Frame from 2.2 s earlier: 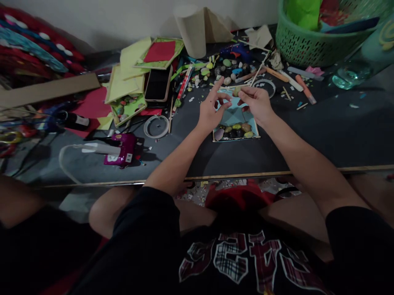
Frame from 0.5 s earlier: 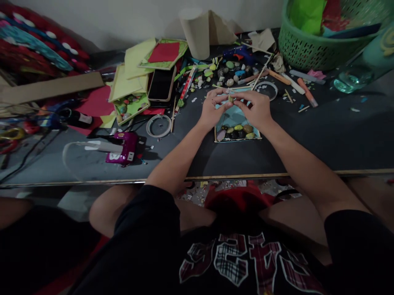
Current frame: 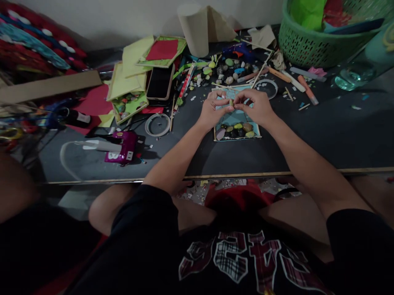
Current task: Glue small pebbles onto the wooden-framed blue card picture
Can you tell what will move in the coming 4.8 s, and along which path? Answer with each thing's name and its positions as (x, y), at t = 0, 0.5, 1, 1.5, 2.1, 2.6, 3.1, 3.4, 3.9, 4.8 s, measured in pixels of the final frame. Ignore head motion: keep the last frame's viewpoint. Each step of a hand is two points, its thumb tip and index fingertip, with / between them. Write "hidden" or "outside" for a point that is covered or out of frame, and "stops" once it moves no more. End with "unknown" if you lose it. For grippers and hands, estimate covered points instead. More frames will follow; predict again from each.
right hand: (232, 106)/(233, 105) (231, 101)/(232, 102) (232, 101)/(228, 98) (233, 101)/(230, 99) (233, 102)/(232, 101) (235, 100)/(230, 96) (234, 101)/(233, 102) (233, 101)/(233, 100) (236, 103)/(234, 100) (235, 99)/(232, 97)

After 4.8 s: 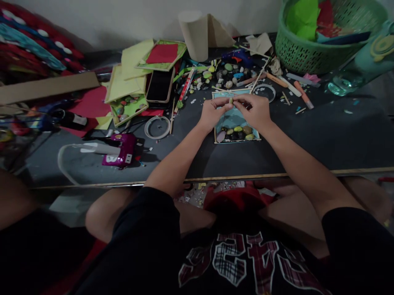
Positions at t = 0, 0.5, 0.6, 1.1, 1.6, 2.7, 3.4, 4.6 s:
left hand: (233, 105)/(234, 102) (235, 111)/(235, 105) (236, 113)/(235, 106) (237, 113)/(234, 109) (234, 109)/(232, 103) (235, 111)/(232, 104) (232, 106)/(234, 104) (231, 105)/(232, 108)
right hand: (234, 102)/(232, 100) (238, 107)/(235, 107) (238, 109)/(236, 108) (237, 109)/(236, 110) (232, 105)/(236, 98) (234, 107)/(237, 100) (234, 105)/(233, 102) (233, 105)/(232, 106)

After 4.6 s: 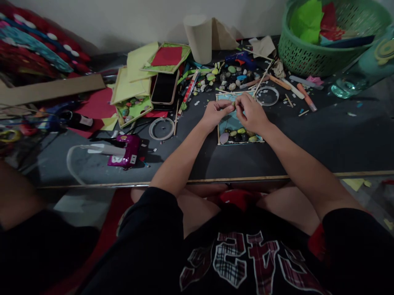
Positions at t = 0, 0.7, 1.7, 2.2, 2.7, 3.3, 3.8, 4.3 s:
left hand: (235, 108)/(236, 111) (229, 101)/(232, 101) (229, 101)/(232, 100) (230, 101)/(233, 100) (230, 101)/(233, 101) (230, 101)/(233, 101) (231, 103)/(234, 100) (234, 109)/(235, 101)
right hand: (236, 108)/(235, 109) (263, 86)/(264, 92) (273, 86)/(267, 93) (265, 87)/(267, 90) (267, 87)/(267, 87) (267, 84)/(269, 91) (264, 85)/(263, 87) (233, 107)/(231, 111)

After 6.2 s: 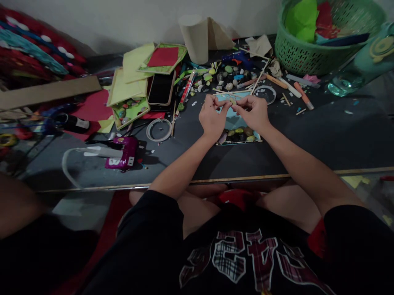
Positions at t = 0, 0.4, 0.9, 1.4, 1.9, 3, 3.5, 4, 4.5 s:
small yellow-green pebble: (233, 102) (235, 105) (236, 103) (236, 105) (239, 106) (238, 107) (237, 106) (239, 107) (242, 106)
left hand: (231, 103)/(222, 105) (232, 102)/(221, 100) (237, 106)/(237, 100) (237, 107)/(234, 104) (238, 109)/(238, 106) (239, 110)/(238, 106) (239, 111)/(237, 108) (239, 110)/(235, 109) (232, 104)/(234, 95)
right hand: (229, 106)/(236, 108) (232, 108)/(239, 108) (239, 98)/(241, 108) (240, 100)/(240, 108) (241, 101)/(239, 118) (241, 100)/(240, 118) (239, 101)/(239, 118) (244, 99)/(240, 117) (245, 103)/(240, 116)

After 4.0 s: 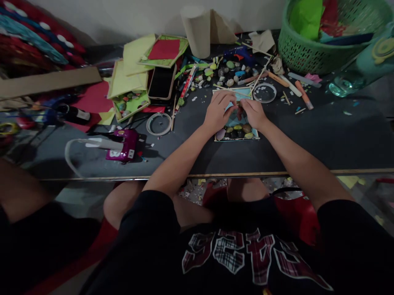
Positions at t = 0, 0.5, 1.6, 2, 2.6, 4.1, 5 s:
small yellow-green pebble: (238, 104) (241, 103) (232, 105) (231, 112) (229, 124) stops
left hand: (238, 107)/(235, 106) (231, 100)/(233, 92) (239, 111)/(239, 97) (222, 93)/(224, 92) (221, 99)/(226, 97) (214, 102)/(220, 98) (237, 109)/(240, 102)
right hand: (243, 97)/(239, 114) (244, 100)/(239, 113) (233, 106)/(231, 111) (232, 114)/(228, 114) (230, 125)/(228, 124) (248, 106)/(235, 103) (257, 101)/(255, 100)

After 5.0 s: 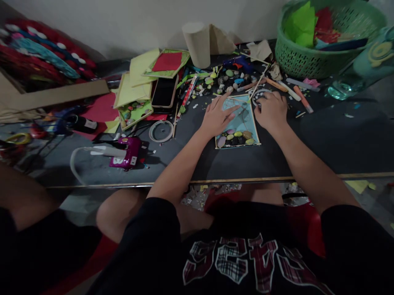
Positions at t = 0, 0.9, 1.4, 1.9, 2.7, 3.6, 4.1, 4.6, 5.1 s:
long wooden stick: (260, 81) (260, 81) (260, 81) (260, 81) (258, 81) (275, 88) (282, 100) stops
left hand: (237, 115)/(240, 108) (221, 108)/(224, 102) (216, 103)/(215, 96) (220, 107)/(219, 101) (230, 111)/(231, 96) (222, 108)/(220, 109) (225, 107)/(218, 111) stops
right hand: (257, 106)/(255, 105) (256, 106)/(255, 103) (255, 105)/(254, 104) (242, 108)/(243, 107) (242, 105)/(237, 103) (246, 104)/(243, 99) (248, 103)/(246, 104) stops

